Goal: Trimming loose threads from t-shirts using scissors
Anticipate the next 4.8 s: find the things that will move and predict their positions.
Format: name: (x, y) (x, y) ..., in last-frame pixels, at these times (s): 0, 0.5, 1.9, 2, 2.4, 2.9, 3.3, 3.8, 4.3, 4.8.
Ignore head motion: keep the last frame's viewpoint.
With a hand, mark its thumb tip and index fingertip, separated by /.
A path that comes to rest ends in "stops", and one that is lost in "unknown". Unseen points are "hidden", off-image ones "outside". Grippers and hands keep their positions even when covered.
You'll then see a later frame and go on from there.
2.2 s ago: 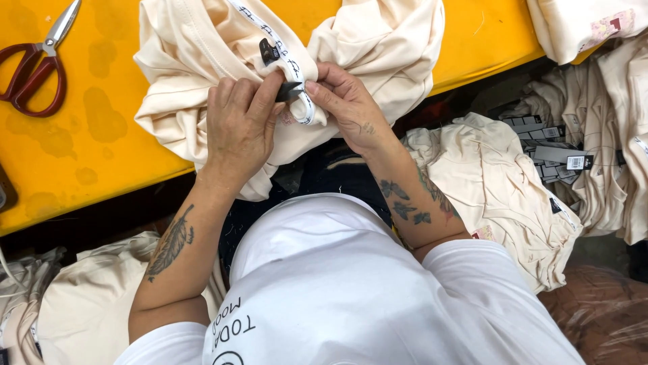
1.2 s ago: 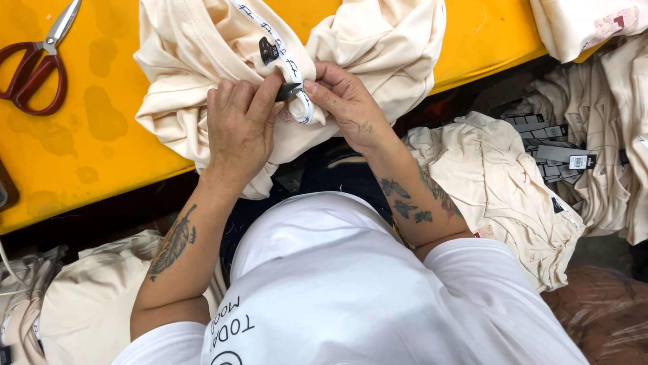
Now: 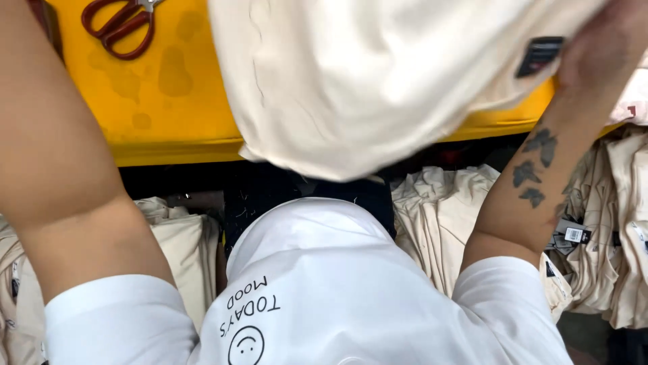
cream t-shirt: (380, 71) (365, 52) (376, 50) (371, 51) (381, 52) (387, 55) (388, 55) (390, 57) stops
pink thread snips: hidden hidden (205, 62) (206, 62) (190, 47) (247, 80) (258, 87) (224, 120) (196, 177) (248, 78)
left hand: outside (215, 4)/(208, 8) (218, 72)/(211, 57) (219, 66)/(204, 69) (228, 38)/(234, 36) (267, 76)/(268, 69) (258, 79)/(263, 64) (251, 123)/(236, 111) (210, 178)/(210, 171) (265, 78)/(260, 63)

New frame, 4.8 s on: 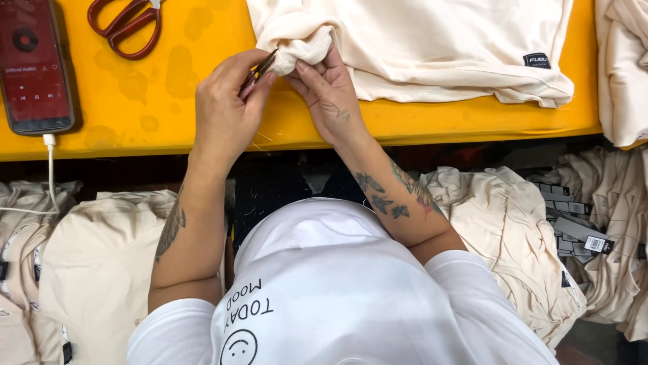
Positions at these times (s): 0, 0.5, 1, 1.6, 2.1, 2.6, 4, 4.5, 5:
cream t-shirt: (415, 49) (412, 50) (414, 51) (411, 51) (412, 50) (411, 51) (345, 42) (306, 30) (301, 30)
pink thread snips: (255, 75) (253, 83) (261, 85) (265, 82) (262, 79) (263, 78) hidden (262, 96) (264, 74)
left hand: (274, 75)/(268, 59) (271, 87)/(261, 57) (269, 87)/(267, 66) (272, 86)/(270, 64) (271, 81)/(268, 58) (271, 79)/(269, 59) (241, 7)/outside (275, 87)/(283, 78) (279, 77)/(273, 45)
right hand: (298, 66)/(306, 29) (289, 72)/(306, 32) (288, 74)/(304, 30) (290, 73)/(307, 30) (286, 77)/(290, 45) (281, 83)/(284, 55) (500, 82)/(486, 72) (442, 17)/(419, 7) (364, 41)/(366, 30)

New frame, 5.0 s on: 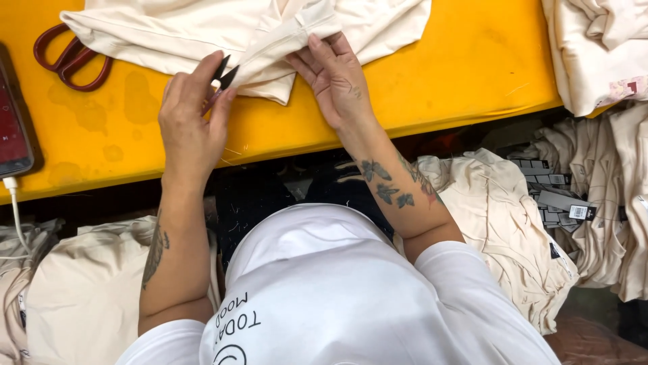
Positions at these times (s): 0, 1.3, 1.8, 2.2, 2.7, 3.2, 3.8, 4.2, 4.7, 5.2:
cream t-shirt: (248, 39) (255, 23) (251, 23) (260, 18) (265, 35) (351, 43) (357, 43) (351, 40) (308, 53) (297, 89)
pink thread snips: (217, 86) (291, 49) (284, 54) (288, 47) (136, 50) (119, 71) (156, 64) (154, 72) (56, 88) (98, 127)
left hand: (233, 87)/(220, 56) (272, 52)/(290, 30) (275, 58)/(281, 34) (271, 56)/(282, 33) (163, 51)/(124, 23) (138, 55)/(128, 37) (196, 63)/(192, 44) (197, 72)/(183, 44) (104, 76)/(92, 69) (126, 111)/(116, 100)
right hand: (312, 42)/(313, 31) (305, 52)/(307, 36) (303, 53)/(305, 31) (299, 56)/(301, 32) (407, 44)/(382, 20) (565, 68)/(557, 44) (552, 61)/(546, 30) (557, 60)/(548, 27) (563, 62)/(550, 43) (488, 119)/(506, 116)

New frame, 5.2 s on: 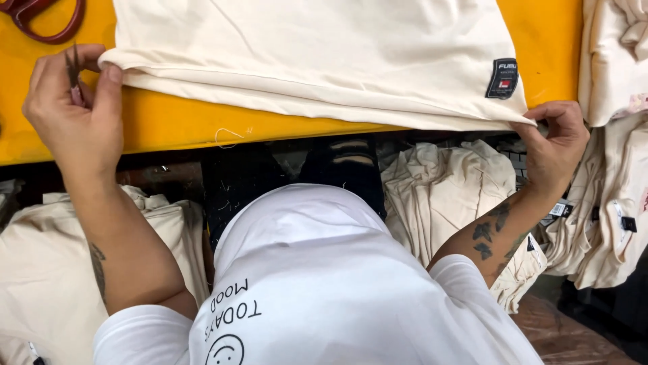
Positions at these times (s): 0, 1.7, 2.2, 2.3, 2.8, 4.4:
cream t-shirt: (319, 61) outside (317, 50) (314, 54) (316, 50) (276, 113)
pink thread snips: (76, 86) hidden (84, 78) (85, 69) (279, 120) hidden
left hand: (111, 69)/(98, 53) outside/(4, 30) (109, 68)/(96, 76) (109, 61)/(91, 72) (260, 112)/(284, 76) (64, 104)/(79, 87)
right hand: (513, 115)/(533, 114) (646, 21)/(626, 14) (516, 63)/(526, 68) (520, 53)/(529, 66) (309, 140)/(323, 73) (489, 109)/(510, 85)

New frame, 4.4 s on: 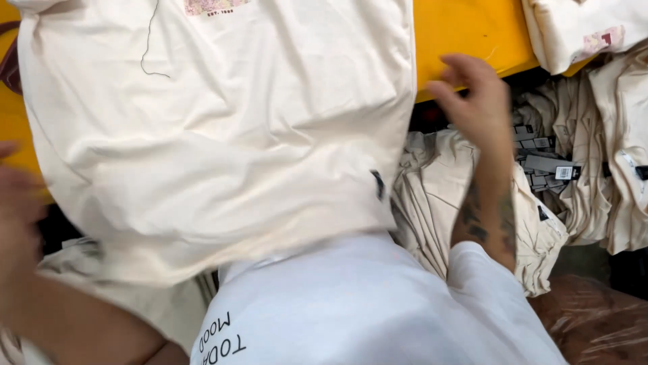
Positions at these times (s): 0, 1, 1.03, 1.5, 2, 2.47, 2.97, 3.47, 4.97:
cream t-shirt: (223, 127) (178, 93) (177, 95) (170, 104) (171, 95) (156, 99) (165, 94) (269, 65) (300, 76)
pink thread snips: hidden (208, 134) (223, 129) (229, 95) (122, 94) (142, 93) (147, 98) hidden (161, 95)
left hand: (38, 150)/(52, 135) (236, 115)/(229, 98) (250, 112)/(240, 94) (274, 87)/(257, 70) (158, 78)/(150, 67) (167, 74)/(155, 58) (168, 78)/(154, 65) (18, 25)/(21, 42) (195, 82)/(197, 90)
right hand: (427, 87)/(442, 61) (291, 120)/(294, 116) (280, 132)/(280, 124) (333, 48)/(315, 24) (311, 15)/(324, 16) outside (336, 2)/outside unknown

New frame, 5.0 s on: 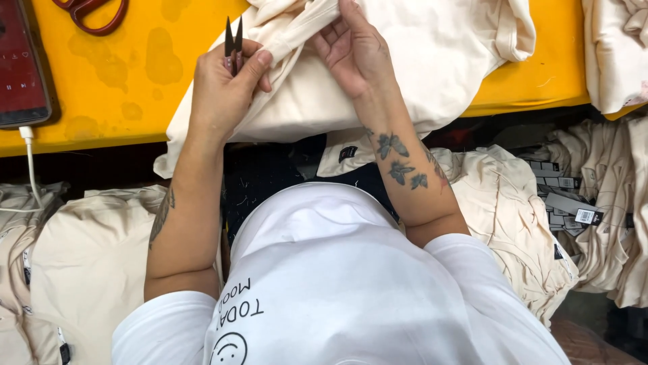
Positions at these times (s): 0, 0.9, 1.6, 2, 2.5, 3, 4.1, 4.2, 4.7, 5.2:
cream t-shirt: (364, 66) (365, 62) (363, 47) (336, 41) (326, 33) (356, 34) (384, 45) (381, 46) (374, 50) (370, 55)
pink thread snips: (234, 59) (233, 39) (206, 32) (242, 118) (287, 150) (296, 153) (190, 58) (186, 55) (175, 50) (175, 50)
red-handled scissors: (93, 12) (93, 12) (93, 12) (93, 12) (93, 12) (93, 12) (93, 12) (93, 12) (93, 12) (118, 4)
left hand: (269, 52)/(267, 61) (256, 29)/(255, 26) (229, 27)/(228, 2) (245, 103)/(236, 97) (283, 135)/(277, 130) (297, 139)/(284, 121) (207, 69)/(190, 36) (189, 57)/(178, 32) outside (116, 11)/outside
right hand: outside (328, 86)/(322, 89) (293, 144)/(286, 122) (281, 139)/(281, 135) (265, 80)/(261, 74) (269, 60)/(259, 61) (296, 67)/(328, 7) (297, 70)/(323, 14) (292, 73)/(285, 49) (268, 83)/(265, 52)

